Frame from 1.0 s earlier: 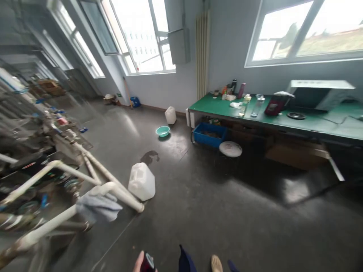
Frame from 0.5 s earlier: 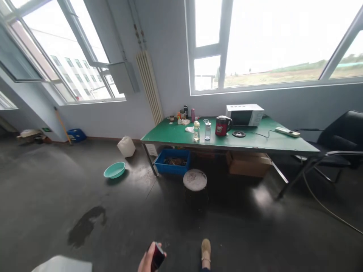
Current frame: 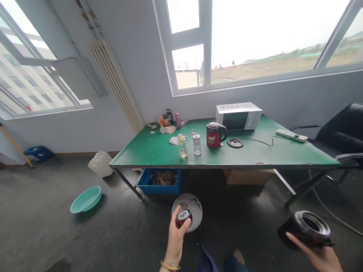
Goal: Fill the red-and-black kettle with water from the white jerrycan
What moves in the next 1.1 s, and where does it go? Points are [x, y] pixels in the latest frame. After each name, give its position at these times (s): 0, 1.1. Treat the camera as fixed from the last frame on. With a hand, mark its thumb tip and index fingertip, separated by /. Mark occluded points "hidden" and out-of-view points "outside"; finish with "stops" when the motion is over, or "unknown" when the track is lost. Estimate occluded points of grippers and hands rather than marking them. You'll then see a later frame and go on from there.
dark thermos mug with steel rim: [305, 230] [210, 150]
round dark thermos lid: [183, 219] [197, 163]
left hand: [188, 218]/[180, 208] [200, 162]/[194, 161]
right hand: [287, 227]/[291, 215] [221, 143]/[226, 142]

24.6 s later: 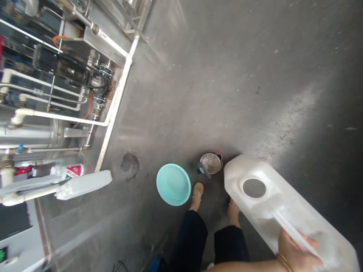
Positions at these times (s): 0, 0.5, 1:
white plastic jerrycan: [284, 215] [272, 205] [272, 205]
left hand: [346, 264]/[313, 231] [218, 218]/[219, 217] [192, 221]/[190, 214]

